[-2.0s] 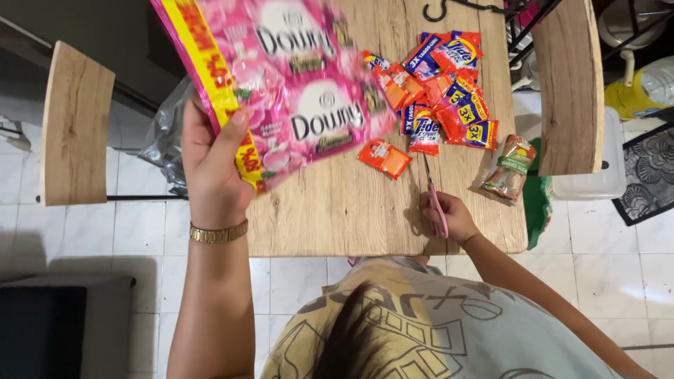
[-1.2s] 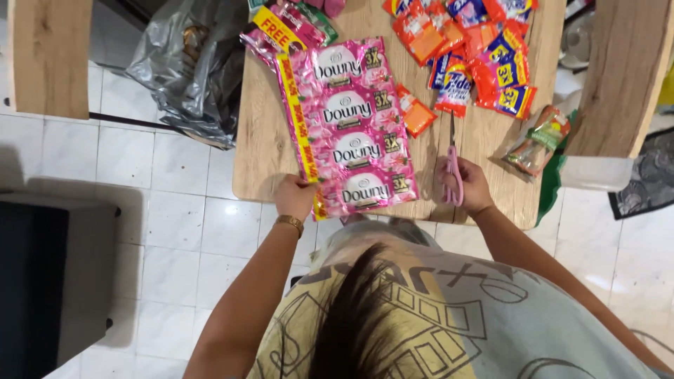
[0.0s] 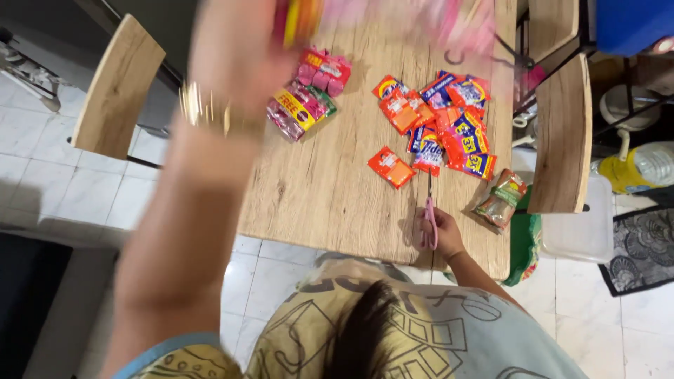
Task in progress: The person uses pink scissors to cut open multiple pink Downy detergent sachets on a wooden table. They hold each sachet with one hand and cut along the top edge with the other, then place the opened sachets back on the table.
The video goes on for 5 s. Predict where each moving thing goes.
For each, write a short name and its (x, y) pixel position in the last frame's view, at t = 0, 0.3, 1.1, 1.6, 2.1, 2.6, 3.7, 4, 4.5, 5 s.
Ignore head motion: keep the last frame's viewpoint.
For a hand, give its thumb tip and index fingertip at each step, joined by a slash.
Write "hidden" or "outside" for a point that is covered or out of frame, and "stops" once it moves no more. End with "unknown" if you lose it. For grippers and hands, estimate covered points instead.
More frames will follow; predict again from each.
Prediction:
pink scissors: (430, 211) (430, 217) (444, 226) (381, 223) (376, 223) (397, 217) (319, 254) (314, 242) (318, 239) (317, 237)
pink Downy sachet sheet: (395, 21) (335, 148) (329, 163) (334, 170) (333, 165) (347, 127) (339, 192) stops
left hand: outside (294, 213)/(298, 190) (306, 231)/(306, 204) (297, 204)/(281, 174) (302, 214)/(308, 207) (321, 162)/(330, 157) (308, 216)/(299, 185) (309, 216)/(315, 199) stops
right hand: (422, 224)/(419, 216) (420, 227)/(419, 221) (436, 234)/(443, 227) (365, 225)/(385, 226) (370, 227)/(381, 231) (379, 224)/(385, 212) (305, 261)/(307, 260) (299, 252)/(302, 253) (304, 248)/(304, 255) (304, 242)/(305, 257)

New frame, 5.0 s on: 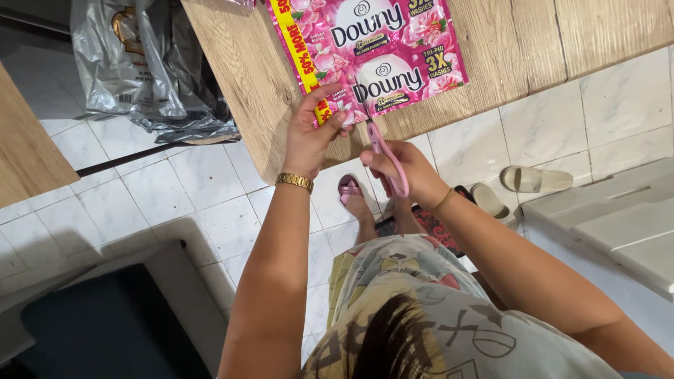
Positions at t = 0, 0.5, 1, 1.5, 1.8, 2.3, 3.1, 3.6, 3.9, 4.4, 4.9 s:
pink scissors: (376, 137) (374, 134) (372, 124) (374, 114) (378, 110) (372, 98) (363, 86) (368, 95) (377, 96) (372, 101) (371, 91)
pink Downy sachet sheet: (366, 44) (363, 34) (359, 9) (359, 13) (362, 17) (365, 22) (361, 22) (365, 30) stops
left hand: (345, 113)/(340, 86) (345, 116)/(341, 90) (340, 91)/(325, 47) (342, 96)/(323, 53) (340, 91)/(323, 52) (342, 98)/(328, 62) (343, 105)/(329, 65) (315, 74)/(303, 41) (330, 70)/(317, 29) (319, 67)/(316, 36) (330, 78)/(318, 37)
right hand: (364, 155)/(375, 171) (362, 144)/(369, 161) (364, 132)/(372, 158) (364, 125)/(374, 153) (366, 128)/(378, 121) (366, 99)/(368, 135) (360, 96)/(363, 117) (362, 110)/(365, 124) (378, 109)/(369, 128) (368, 108)/(359, 126) (365, 102)/(361, 116)

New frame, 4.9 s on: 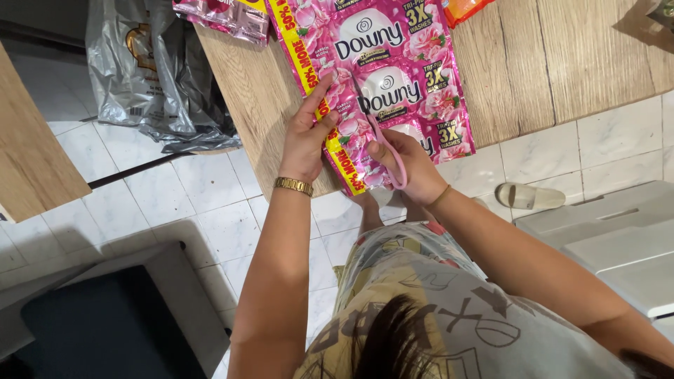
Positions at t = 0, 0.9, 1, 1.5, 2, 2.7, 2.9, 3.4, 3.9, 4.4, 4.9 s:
pink scissors: (377, 132) (369, 105) (368, 104) (366, 97) (361, 86) (373, 87) (385, 83) (366, 82) (352, 73) (345, 53) (342, 35)
pink Downy sachet sheet: (376, 76) (376, 69) (377, 69) (377, 65) (374, 61) (375, 46) (380, 36) (364, 31) (360, 30) (358, 29) (356, 25)
left hand: (339, 116)/(330, 77) (344, 125)/(336, 88) (344, 125)/(337, 88) (345, 131)/(338, 92) (345, 136)/(340, 99) (330, 33)/(321, 4) (342, 42)/(334, 6) (330, 58)/(315, 16) (329, 60)/(313, 15) stops
right hand: (371, 144)/(367, 151) (363, 119)/(366, 132) (361, 119)/(365, 131) (359, 104)/(363, 123) (355, 90)/(364, 113) (367, 100)/(370, 114) (386, 97)/(383, 114) (367, 92)/(362, 117) (346, 76)/(341, 94) (336, 56)/(337, 81) (334, 33)/(331, 64)

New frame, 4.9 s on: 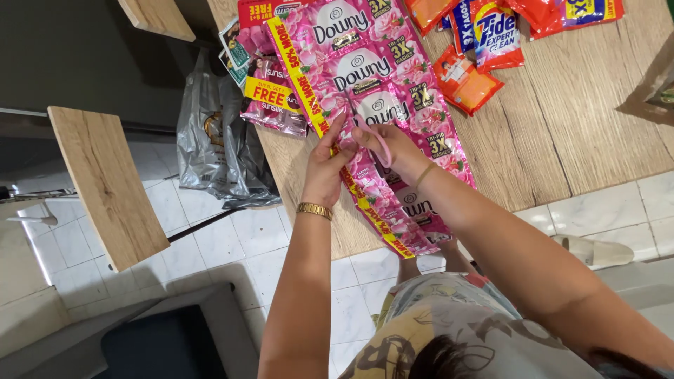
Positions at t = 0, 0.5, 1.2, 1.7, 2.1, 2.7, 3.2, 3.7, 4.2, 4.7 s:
pink scissors: (364, 128) (370, 133) (366, 110) (359, 103) (348, 85) (341, 70) (339, 62) (336, 63) (354, 75) (350, 66)
pink Downy sachet sheet: (377, 118) (383, 116) (385, 116) (384, 117) (385, 116) (385, 117) (386, 118) (386, 110) (393, 103) (389, 96)
narrow pink sachet strip with yellow edge: hidden hidden hidden hidden hidden hidden hidden (350, 141) (352, 130) (348, 123)
left hand: (354, 149)/(343, 116) (325, 122)/(320, 95) (334, 94)/(318, 56) (335, 100)/(320, 62) (335, 100)/(319, 64) (335, 103)/(321, 66) (333, 107)/(321, 71) (288, 27)/(256, 12) (287, 21)/(291, 7) (276, 11)/(287, 5)
right hand: (357, 131)/(357, 148) (362, 144)/(368, 153) (362, 119)/(363, 131) (352, 110)/(355, 120) (341, 90)/(342, 103) (334, 75)/(339, 91) (334, 69)/(338, 79) (349, 88)/(341, 87) (362, 107)/(341, 80) (353, 100)/(346, 81)

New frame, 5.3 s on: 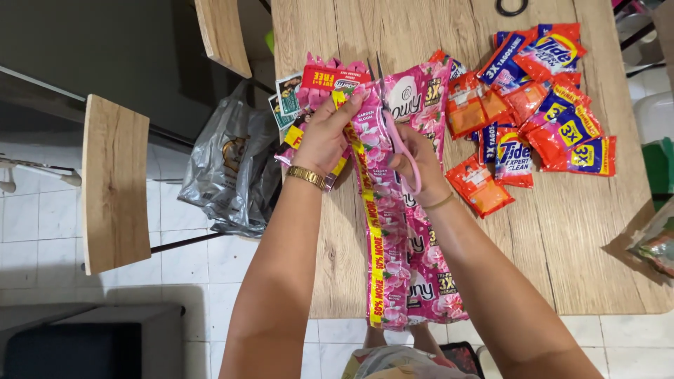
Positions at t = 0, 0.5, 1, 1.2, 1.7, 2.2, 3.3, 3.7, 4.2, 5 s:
pink scissors: (392, 128) (383, 122) (458, 140) (496, 170) (457, 217) (447, 216) (641, 159) outside outside (590, 154)
pink Downy sachet sheet: (421, 184) (418, 200) (406, 206) (406, 206) (407, 211) (394, 201) (494, 185) (496, 151) (480, 70) (470, 181)
narrow pink sachet strip with yellow edge: (381, 205) (380, 211) (385, 237) stops
left hand: (355, 98)/(365, 91) (343, 99)/(353, 94) (336, 129)/(296, 105) (369, 240)/(369, 231) (409, 296)/(362, 267) (408, 311)/(383, 295) (503, 213)/(484, 189) (495, 185)/(472, 158) (467, 159)/(427, 133) (513, 216)/(495, 201)
right hand: (393, 164)/(382, 132) (370, 149)/(373, 128) (437, 152)/(446, 141) (476, 190)/(496, 180) (457, 235)/(465, 225) (436, 218)/(441, 211) (648, 187)/(611, 174) outside/(634, 131) outside/(645, 91) (578, 167)/(556, 169)

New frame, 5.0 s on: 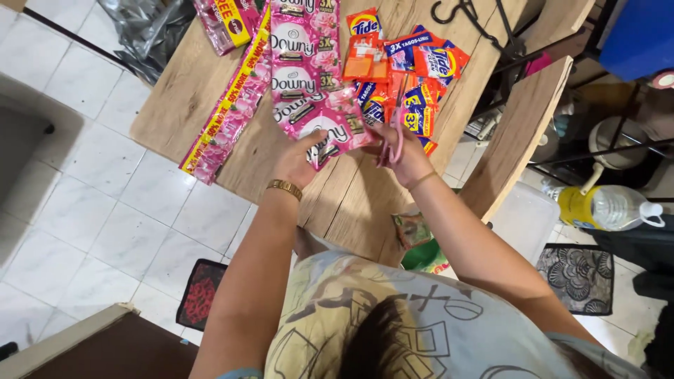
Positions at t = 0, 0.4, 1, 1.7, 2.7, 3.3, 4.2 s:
pink scissors: (397, 124) (401, 108) (394, 177) (371, 178) (373, 179) (375, 176) (319, 177)
pink Downy sachet sheet: (311, 89) (315, 94) (323, 80) (325, 112) (327, 115) (325, 110) (304, 75)
left hand: (324, 135)/(324, 123) (337, 147)/(335, 127) (345, 119)/(339, 97) (341, 156)/(336, 134) (345, 163)/(344, 143) (351, 166)/(352, 152) (297, 111)/(309, 106)
right hand: (383, 125)/(376, 126) (381, 123)/(392, 110) (396, 203)/(385, 187) (366, 193)/(363, 190) (367, 188)/(365, 193) (368, 182)/(365, 187) (303, 181)/(310, 180)

